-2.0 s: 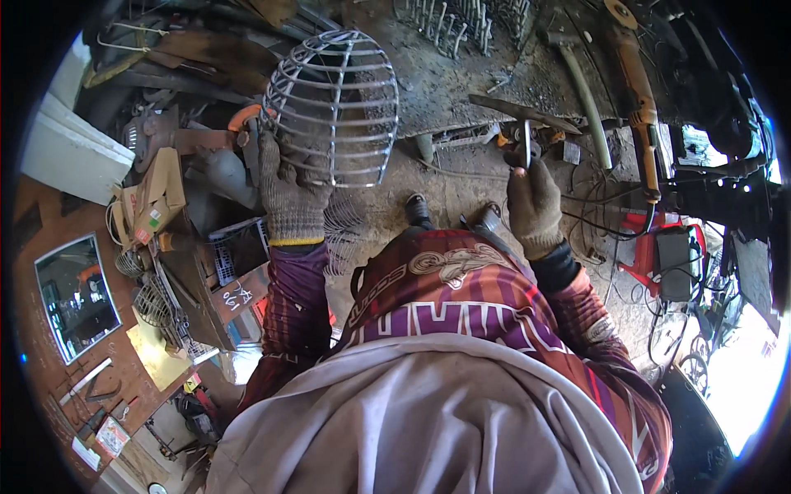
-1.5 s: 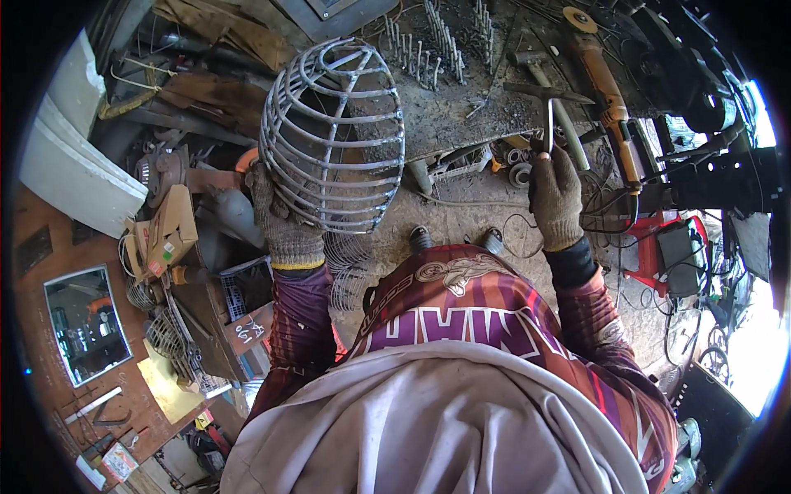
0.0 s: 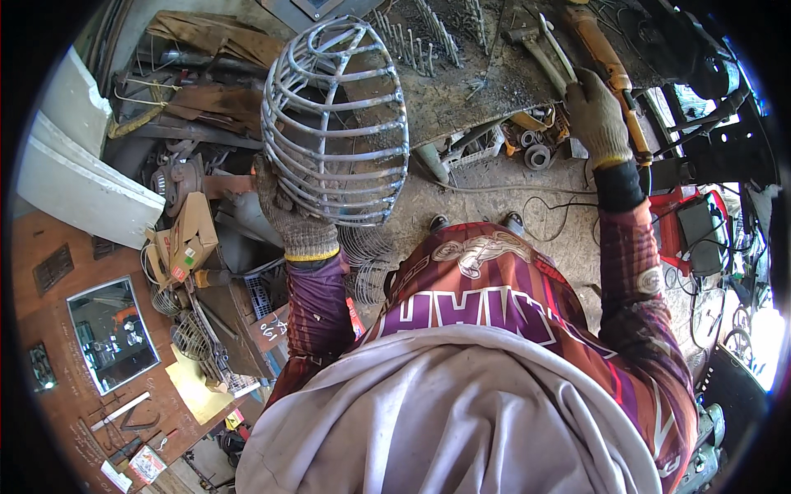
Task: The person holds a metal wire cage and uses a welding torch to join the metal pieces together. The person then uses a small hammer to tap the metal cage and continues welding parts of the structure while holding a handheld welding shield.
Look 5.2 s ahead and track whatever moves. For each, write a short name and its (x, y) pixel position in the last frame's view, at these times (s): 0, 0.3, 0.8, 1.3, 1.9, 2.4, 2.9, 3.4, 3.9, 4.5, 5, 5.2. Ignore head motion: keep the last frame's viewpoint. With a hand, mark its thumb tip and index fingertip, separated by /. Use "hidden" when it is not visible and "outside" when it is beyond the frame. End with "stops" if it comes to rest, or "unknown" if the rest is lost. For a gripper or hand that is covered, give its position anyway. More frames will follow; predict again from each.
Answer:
dome-shaped metal wire cage: (336, 121) (337, 123) (332, 125) (335, 119) (336, 97) (373, 78) (405, 61) (413, 64) (426, 61) (404, 28) (406, 42) (401, 44)
small chipping hammer with thin metal handle: (559, 52) (546, 29) (536, 32) (532, 34) (538, 45) stops
left hand: (253, 175)/(270, 145) (257, 173)/(274, 144) (250, 179)/(265, 157) (245, 186)/(263, 158) (242, 168)/(254, 130) (282, 120)/(285, 87) (304, 49)/(329, 43) (347, 26)/(350, 34) (374, 20)/(349, 19) outside/(353, 9) outside/(357, 6) outside/(347, 6)
right hand: (574, 83)/(576, 72) (563, 57)/(566, 48) (550, 50)/(552, 41) (551, 51)/(551, 46) (549, 71)/(559, 51) (544, 156)/(551, 132) (546, 153)/(552, 130) (548, 166)/(552, 146) (551, 172)/(554, 151) (561, 181)/(563, 160) (557, 184)/(558, 164) (552, 180)/(552, 161)

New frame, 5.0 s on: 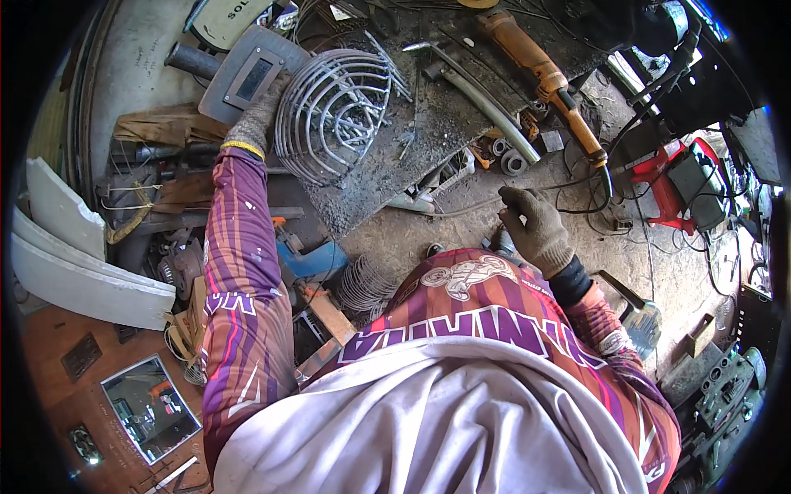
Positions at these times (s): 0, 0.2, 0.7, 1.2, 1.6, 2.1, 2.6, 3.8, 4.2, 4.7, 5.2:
handheld welding shield with dark window: (253, 78) (253, 78) (253, 78) (253, 78) (253, 78) (253, 78) (255, 79) (197, 192) (262, 193) (267, 179) (312, 173)
welding electrode holder with rod: hidden hidden hidden hidden (676, 65) (739, 153) (683, 209) (584, 166) (580, 172) (566, 189) (559, 187)
left hand: (281, 75)/(285, 83) (281, 78)/(278, 83) (224, 113)/(221, 105) (250, 253)/(247, 241) (334, 292)/(333, 293) (269, 211)/(271, 216) (251, 109)/(246, 118) (190, 292)/(199, 255) (235, 297)/(237, 265) (227, 280)/(236, 251) (258, 268)/(256, 236)
right hand: (509, 213)/(507, 192) (503, 211)/(500, 190) (605, 173)/(623, 148) (686, 76)/(667, 59) (666, 66)/(670, 57) (734, 159)/(731, 148) (665, 226)/(654, 225) (571, 209)/(546, 173) (562, 217)/(536, 179) (541, 234)/(525, 197) (540, 231)/(520, 193)

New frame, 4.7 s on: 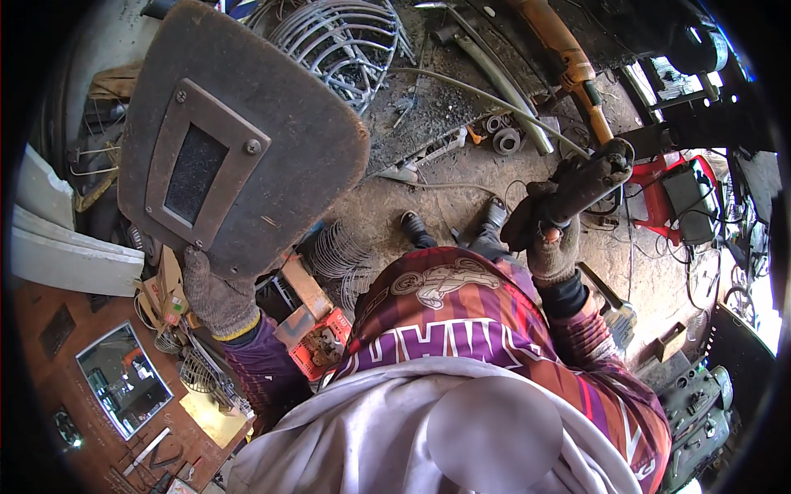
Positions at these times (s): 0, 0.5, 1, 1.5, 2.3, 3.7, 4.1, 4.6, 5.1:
handheld welding shield with dark window: (235, 146) (288, 144) (192, 147) (287, 134) (331, 148) (232, 133) (279, 142) (277, 147) (198, 152)
welding electrode holder with rod: (581, 191) (575, 189) (580, 189) (579, 188) (585, 187) (589, 184) (587, 186) (602, 193) (582, 221)
left hand: (191, 259)/(202, 223) (223, 250)/(222, 210) (178, 245)/(168, 234) (205, 249)/(208, 202) (264, 246)/(228, 201) (165, 250)/(170, 211) (220, 242)/(196, 195) (224, 234)/(202, 190) (140, 266)/(149, 223)
right hand: (550, 238)/(532, 190) (550, 237)/(528, 186) (546, 237)/(531, 190) (552, 233)/(528, 181) (558, 230)/(540, 182) (557, 229)/(531, 180) (557, 228)/(532, 183) (573, 227)/(540, 179) (530, 232)/(536, 199)

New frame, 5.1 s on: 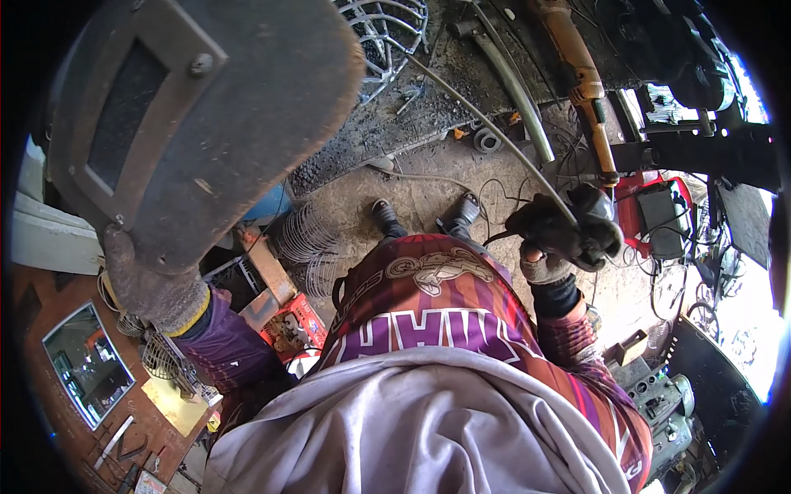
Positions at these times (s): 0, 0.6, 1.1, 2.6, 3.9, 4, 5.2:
handheld welding shield with dark window: (192, 111) (308, 114) (350, 121) (341, 117) (271, 110) (284, 110) (223, 122)
welding electrode holder with rod: (573, 230) (569, 223) (583, 224) (589, 216) (584, 210) (586, 208) (604, 198)
left hand: (107, 247)/(120, 196) (164, 232)/(159, 182) (178, 229)/(179, 182) (194, 236)/(197, 186) (142, 236)/(151, 176) (152, 237)/(160, 174) (127, 250)/(130, 202)
right hand: (523, 235)/(530, 203) (515, 229)/(523, 211) (513, 255)/(545, 190) (527, 247)/(554, 194) (546, 249)/(542, 188) (547, 249)/(542, 187) (582, 216)/(556, 183)

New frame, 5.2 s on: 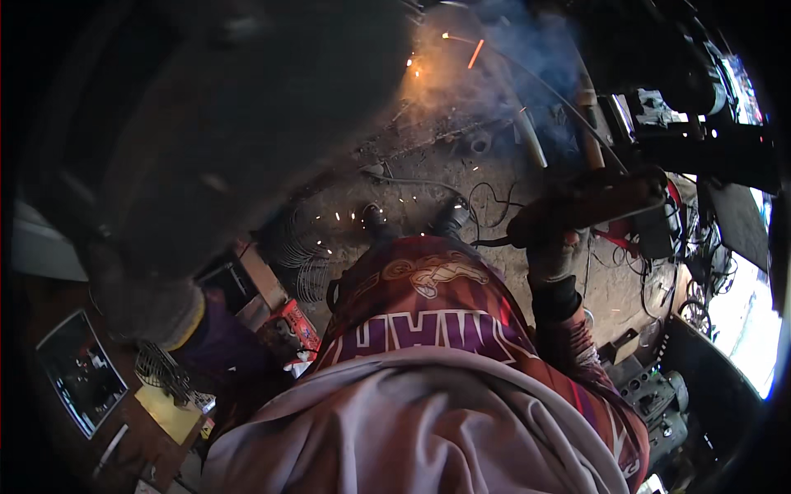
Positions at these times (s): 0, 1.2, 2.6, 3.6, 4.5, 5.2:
handheld welding shield with dark window: (222, 123) (188, 106) (164, 103) (260, 98) (373, 118) (166, 106)
welding electrode holder with rod: (598, 205) (586, 183) (597, 189) (578, 183) (582, 177) (586, 181)
left hand: (122, 255)/(125, 204) (103, 237)/(114, 199) (121, 228)/(110, 205) (149, 227)/(146, 159) (213, 232)/(193, 170) (106, 251)/(99, 214)
right hand: (577, 223)/(551, 190) (564, 228)/(534, 182) (580, 218)/(544, 178) (549, 224)/(529, 178) (553, 214)/(541, 179) (561, 221)/(539, 176)

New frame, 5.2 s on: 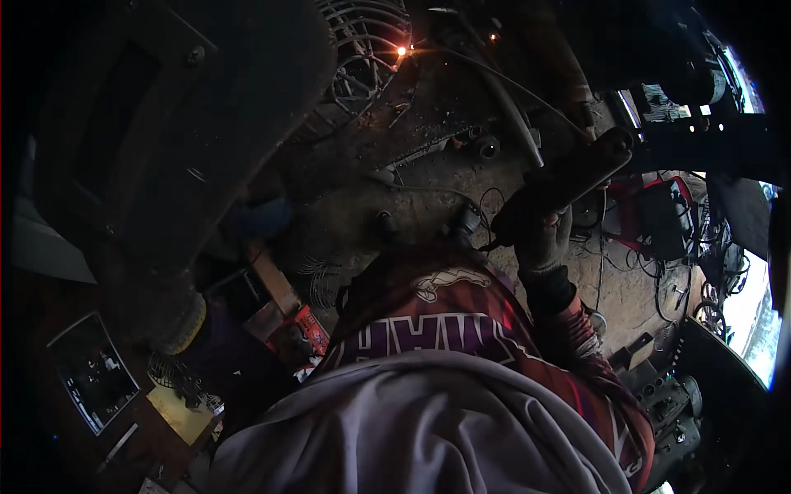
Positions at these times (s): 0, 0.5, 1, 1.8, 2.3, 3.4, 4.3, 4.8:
handheld welding shield with dark window: (173, 123) (200, 120) (315, 119) (341, 123) (218, 113) (322, 126) (347, 123) (352, 123)
welding electrode holder with rod: (578, 175) (570, 170) (567, 169) (573, 149) (576, 180) (564, 176) stops
left hand: (121, 255)/(115, 222) (118, 256)/(125, 207) (205, 230)/(192, 169) (223, 232)/(199, 188) (139, 250)/(151, 204) (201, 251)/(177, 165) (232, 229)/(194, 163) (251, 244)/(237, 222)
right hand: (553, 217)/(532, 174) (538, 213)/(522, 180) (541, 212)/(523, 174) (564, 189)/(526, 167) (541, 229)/(536, 178) (531, 220)/(522, 177) (539, 222)/(529, 178) (540, 216)/(533, 174)

